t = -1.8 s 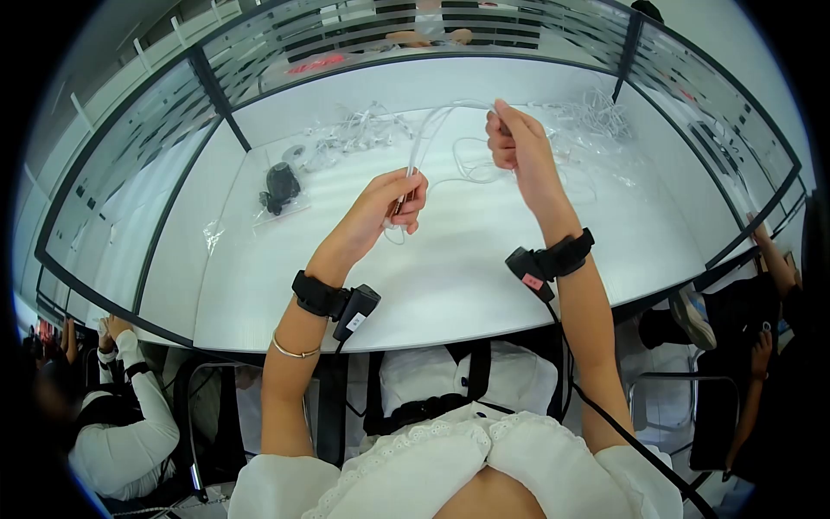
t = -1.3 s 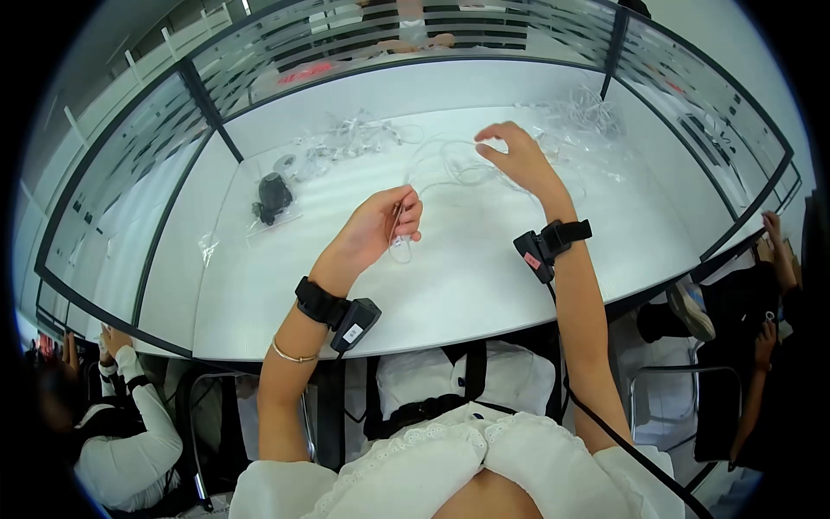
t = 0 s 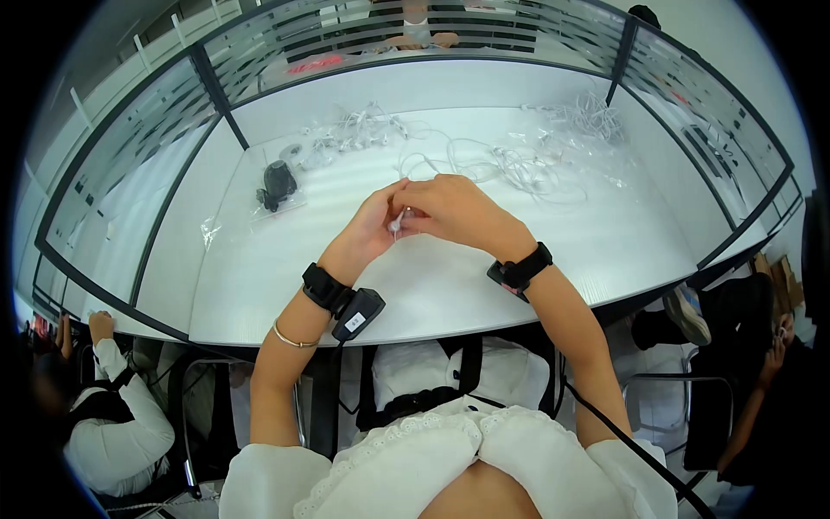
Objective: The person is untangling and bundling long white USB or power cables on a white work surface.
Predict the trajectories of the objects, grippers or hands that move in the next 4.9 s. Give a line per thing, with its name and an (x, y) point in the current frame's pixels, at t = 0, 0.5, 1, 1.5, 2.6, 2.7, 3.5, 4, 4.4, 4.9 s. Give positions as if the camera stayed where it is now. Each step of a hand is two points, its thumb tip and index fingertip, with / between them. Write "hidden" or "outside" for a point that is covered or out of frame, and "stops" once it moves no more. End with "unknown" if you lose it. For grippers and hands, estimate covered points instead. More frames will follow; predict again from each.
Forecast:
white wired earphones: (403, 208) (419, 164) (484, 133) (459, 157) (429, 197) (404, 203) (433, 187) (432, 202) stops
left hand: (401, 175)/(421, 190) (412, 170)/(418, 195) (319, 171)/(311, 180) (260, 167)/(271, 181) (332, 156)/(349, 153) (391, 156)/(399, 169) (420, 160)/(426, 184) (419, 163)/(423, 185) (413, 164)/(415, 181) (418, 161)/(421, 176)
right hand: (405, 222)/(404, 213) (451, 139)/(441, 138) (653, 127)/(642, 123) (660, 138)/(652, 135) (565, 121)/(553, 126) (507, 142)/(499, 154) (433, 174)/(427, 159) (442, 172)/(436, 162) (443, 184)/(431, 173) (429, 191)/(420, 189)

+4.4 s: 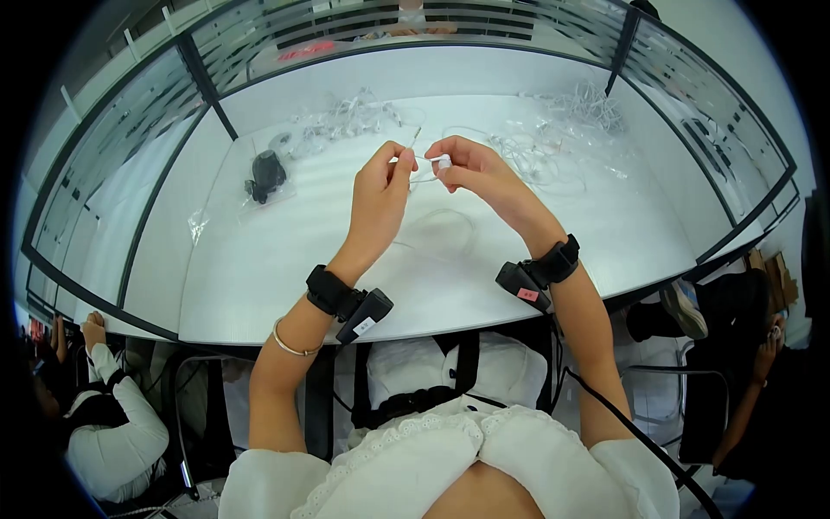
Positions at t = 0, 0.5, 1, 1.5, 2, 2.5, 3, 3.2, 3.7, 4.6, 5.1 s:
white wired earphones: (425, 195) (427, 196) (425, 194) (425, 196) (432, 205) (440, 195) (437, 194) (428, 195) (436, 187) (445, 200) (473, 136)
left hand: (409, 151)/(412, 170) (416, 149)/(418, 165) (408, 148)/(411, 166) (406, 150)/(420, 170) (428, 163)/(426, 187) (440, 161)/(438, 195) (431, 161)/(434, 192) (431, 156)/(443, 185) (428, 157)/(421, 188) (447, 166)/(448, 196) (431, 157)/(410, 190)
right hand: (442, 173)/(428, 161) (427, 181)/(417, 179) (438, 169)/(419, 172) (441, 170)/(437, 175) (441, 166)/(440, 151) (440, 156)/(437, 163) (441, 154)/(439, 161) (437, 158)/(430, 155) (455, 133)/(442, 150) (437, 142)/(453, 157) (599, 50)/(597, 69)

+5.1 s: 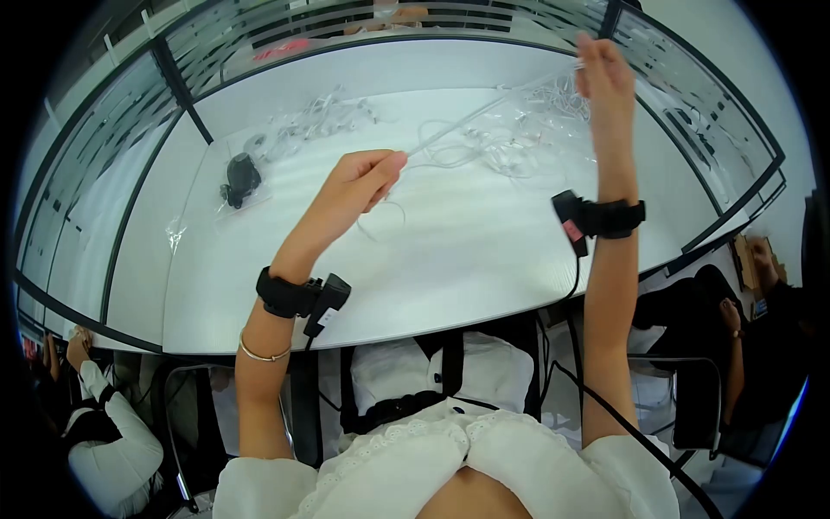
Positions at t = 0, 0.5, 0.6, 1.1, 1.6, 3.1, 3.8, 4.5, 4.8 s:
white wired earphones: (447, 131) (504, 126) (500, 136) (451, 153) (420, 122) (445, 176) (416, 47) (297, 52) (335, 93)
left hand: (404, 154)/(383, 190) (388, 179)/(370, 212) (372, 189)/(353, 221) (278, 234)/(266, 260) (238, 255)/(241, 262) (234, 317)/(228, 287) (373, 91)/(367, 131) (213, 32)/(220, 37) (256, 87)/(264, 116)
right hand: (580, 39)/(578, 59) (668, 54)/(658, 62) (672, 60)/(663, 68) (641, 76)/(636, 89) (607, 32)/(604, 52) outside outside (450, 86)/(463, 106) (512, 68)/(518, 87)

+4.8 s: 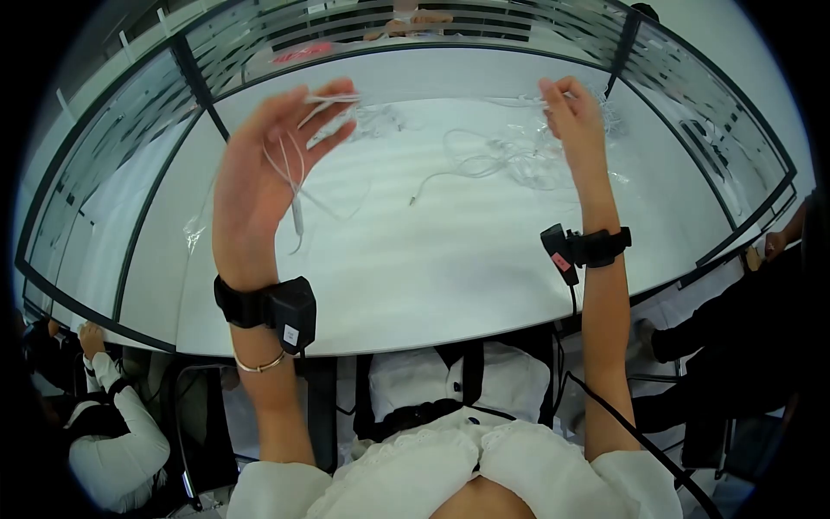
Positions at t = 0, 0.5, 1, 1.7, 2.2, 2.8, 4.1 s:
white wired earphones: (370, 101) (477, 150) (472, 97) (469, 13) (486, 82) (471, 96) (439, 141)
left hand: (291, 91)/(299, 121) (385, 201)/(365, 243) (429, 23)/(352, 64) outside (340, 98)/(287, 163) (419, 78)/(398, 117) (437, 80)/(446, 97)
right hand: (542, 82)/(547, 101) (628, 75)/(627, 94) (542, 179)/(550, 195) (518, 0)/(508, 60) (659, 84)/(661, 121) (546, 79)/(539, 104) (434, 101)/(428, 109)

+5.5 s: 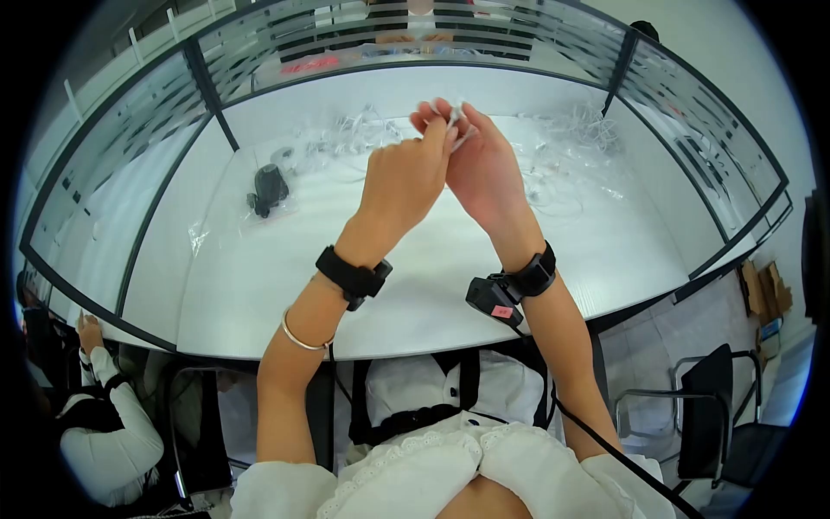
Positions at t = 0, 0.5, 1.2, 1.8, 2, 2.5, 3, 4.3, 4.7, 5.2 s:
white wired earphones: (456, 132) (485, 171) (504, 165) (462, 181) (462, 213) (428, 265) (442, 279) (399, 147) (404, 160) (389, 176)
left hand: (449, 139)/(435, 141) (479, 188)/(453, 206) (447, 190)/(416, 222) (439, 184)/(397, 218) (445, 212)/(416, 240) (365, 263)/(322, 286) (376, 275)/(338, 302) (416, 166)/(416, 189) (403, 156)/(413, 199) (385, 155)/(392, 193)
right hand: (472, 105)/(441, 110) (545, 82)/(547, 127) (610, 68)/(611, 110) (541, 139)/(533, 119) (464, 225)/(445, 182) (502, 253)/(512, 291) (512, 268)/(526, 299) (423, 169)/(433, 180) (430, 211)/(426, 191) (434, 199)/(446, 216)

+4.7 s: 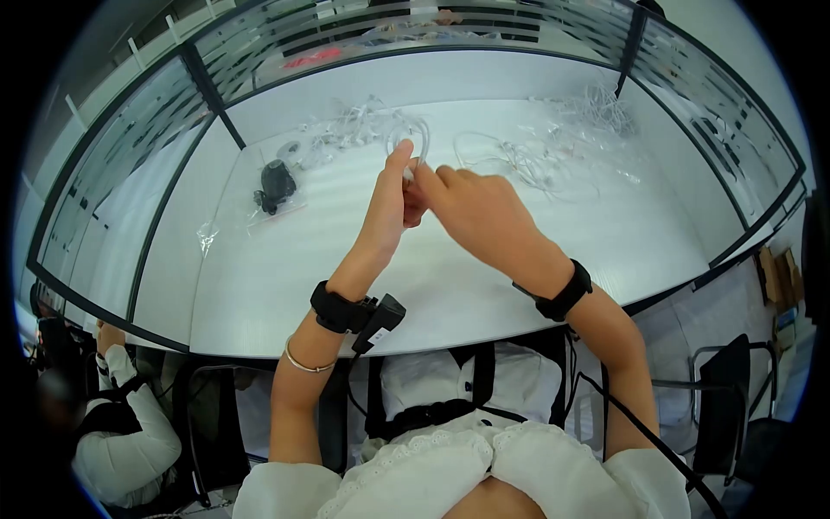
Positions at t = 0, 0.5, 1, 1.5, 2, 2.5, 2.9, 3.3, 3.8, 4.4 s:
white wired earphones: (407, 149) (392, 167) (448, 189) (454, 190) (392, 173) (408, 172) (465, 205) (430, 161) (411, 165) (419, 156)
left hand: (406, 145)/(419, 190) (387, 144)/(397, 184) (454, 175)/(459, 222) (454, 177)/(481, 224) (386, 153)/(408, 163) (406, 157)/(439, 164) (465, 210)/(480, 183) (441, 178)/(452, 179) (420, 166)/(427, 173) (428, 156)/(430, 185)
right hand: (439, 202)/(433, 180) (440, 189)/(455, 206) (475, 138)/(503, 168) (436, 130)/(471, 155) (442, 180)/(478, 199) (460, 157)/(485, 181) (470, 126)/(496, 156) (464, 144)/(474, 110) (423, 179)/(427, 162) (436, 154)/(440, 147)

